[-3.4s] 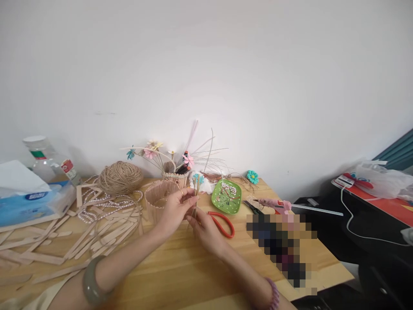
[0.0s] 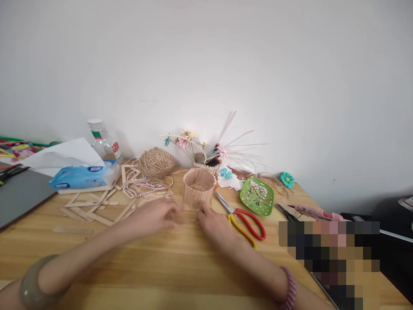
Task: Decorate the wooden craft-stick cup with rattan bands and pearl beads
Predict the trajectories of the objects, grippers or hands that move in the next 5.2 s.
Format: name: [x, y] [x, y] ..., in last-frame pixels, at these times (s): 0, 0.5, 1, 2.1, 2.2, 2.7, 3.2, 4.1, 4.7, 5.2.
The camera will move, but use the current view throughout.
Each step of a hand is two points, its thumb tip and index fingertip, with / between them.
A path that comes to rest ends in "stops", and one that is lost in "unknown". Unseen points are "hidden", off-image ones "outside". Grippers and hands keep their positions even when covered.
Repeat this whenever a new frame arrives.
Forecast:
jute twine strand: [188, 212] [194, 168] [211, 146] [154, 151] [163, 168] hidden hidden hidden hidden hidden
pile of wooden craft sticks: [103, 207] [103, 207] [103, 207] [103, 207] [103, 207] [103, 207] [103, 207] [103, 207] [103, 207] [120, 212]
left hand: [175, 220]/[178, 215] [159, 159]/[160, 161] [146, 126]/[147, 128] [128, 145]/[137, 146] [132, 147]/[141, 151] [183, 194]/[191, 188] [195, 200]/[192, 169] [182, 189]/[188, 169] [164, 200]/[165, 199] [175, 212]/[177, 212]
right hand: [202, 220]/[197, 221] [227, 177]/[223, 180] [272, 162]/[268, 173] [179, 155]/[177, 160] [191, 163]/[190, 169] [208, 195]/[206, 191] [204, 201]/[207, 183] [208, 200]/[210, 199] [207, 197]/[207, 191] [213, 194]/[211, 188]

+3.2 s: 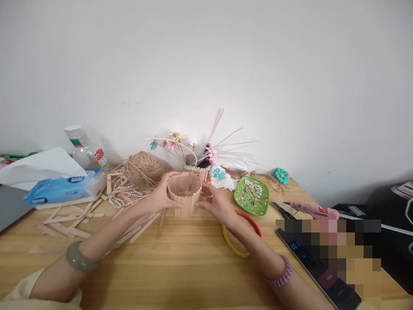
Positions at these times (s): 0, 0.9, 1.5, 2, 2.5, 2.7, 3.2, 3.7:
pile of wooden craft sticks: [126, 228] [126, 228] [126, 228] [102, 225] [105, 222] [100, 220] [95, 221] [97, 221]
left hand: [184, 206]/[180, 173] [170, 196]/[176, 173] [152, 208]/[154, 207] [164, 220]/[166, 220] [163, 231]/[173, 209] [162, 213]/[168, 204] [150, 217]/[149, 215] [152, 211]/[155, 209]
right hand: [195, 205]/[198, 187] [198, 205]/[200, 204] [198, 201]/[197, 195] [203, 198]/[201, 192] stops

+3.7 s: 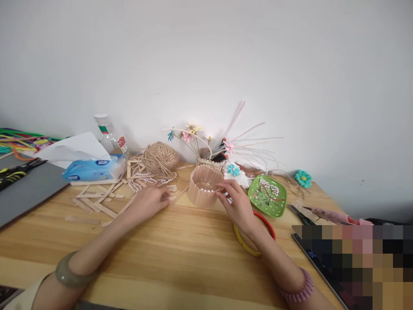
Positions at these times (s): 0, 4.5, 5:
right hand: [218, 192]/[215, 186] outside unknown

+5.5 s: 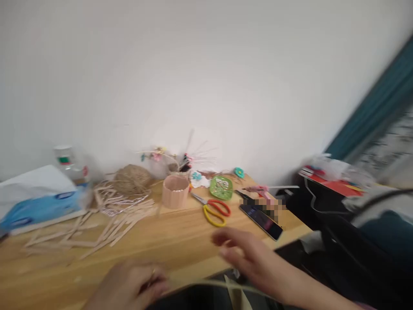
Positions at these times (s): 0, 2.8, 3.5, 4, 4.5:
wooden craft-stick cup: [176, 191] [176, 191] [176, 191] [177, 192] [172, 205]
long flat rattan strip: hidden [235, 254] [196, 246] [286, 210] [193, 195]
right hand: [224, 252]/[222, 253] [292, 242]/[272, 242] [299, 186]/[297, 188] [285, 144]/[288, 140] [181, 200]/[179, 202]

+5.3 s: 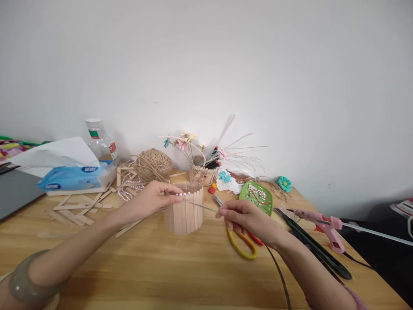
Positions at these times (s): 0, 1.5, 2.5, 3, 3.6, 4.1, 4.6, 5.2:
wooden craft-stick cup: [185, 209] outside stops
red and yellow scissors: [240, 234] [240, 234] [240, 234] [240, 234] [240, 234] [240, 234] [237, 229] [283, 294]
long flat rattan strip: [248, 231] [220, 263] [202, 281] [226, 251] [237, 262] [226, 296] [224, 299] [225, 246]
left hand: [184, 198]/[186, 199] [225, 205]/[227, 190] [210, 302]/[216, 266] [193, 305]/[193, 292] outside/[180, 305] outside/[204, 305] outside/[219, 305] [227, 257]/[220, 251]
right hand: [217, 210]/[220, 223] outside/[213, 306] [243, 242]/[239, 236] [288, 200]/[279, 201] [347, 192]/[341, 192] [250, 283]/[242, 285] [250, 243]/[242, 224] [268, 302]/[275, 296]

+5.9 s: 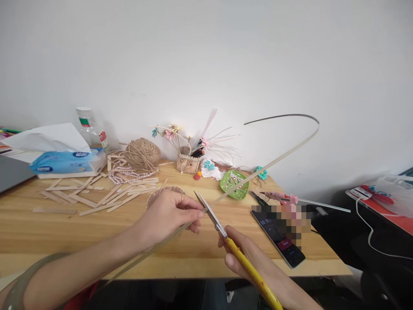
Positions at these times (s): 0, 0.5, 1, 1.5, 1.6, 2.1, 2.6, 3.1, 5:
wooden craft-stick cup: [163, 196] [163, 196] [163, 196] [163, 196] [163, 196] [169, 214] [167, 212] [165, 211] [134, 197]
red and yellow scissors: [229, 242] [227, 243] [224, 224] [208, 216] stops
long flat rattan strip: [201, 213] [199, 215] [162, 251] [203, 259] [227, 268] [236, 243] [228, 222] [222, 214] [237, 170]
left hand: [206, 215]/[205, 215] [205, 213]/[203, 218] [200, 216]/[198, 213] [209, 200]/[201, 200] [196, 200]/[194, 192] [162, 220]/[166, 221] [166, 210]/[173, 205] [163, 206]/[170, 205] [116, 184]/[123, 187]
right hand: [219, 255]/[224, 252] [211, 253]/[228, 256] [224, 227]/[227, 223] [216, 243]/[187, 239] [225, 222]/[208, 230] [200, 234]/[192, 243] [191, 202]/[187, 206] [185, 200]/[185, 208] unknown

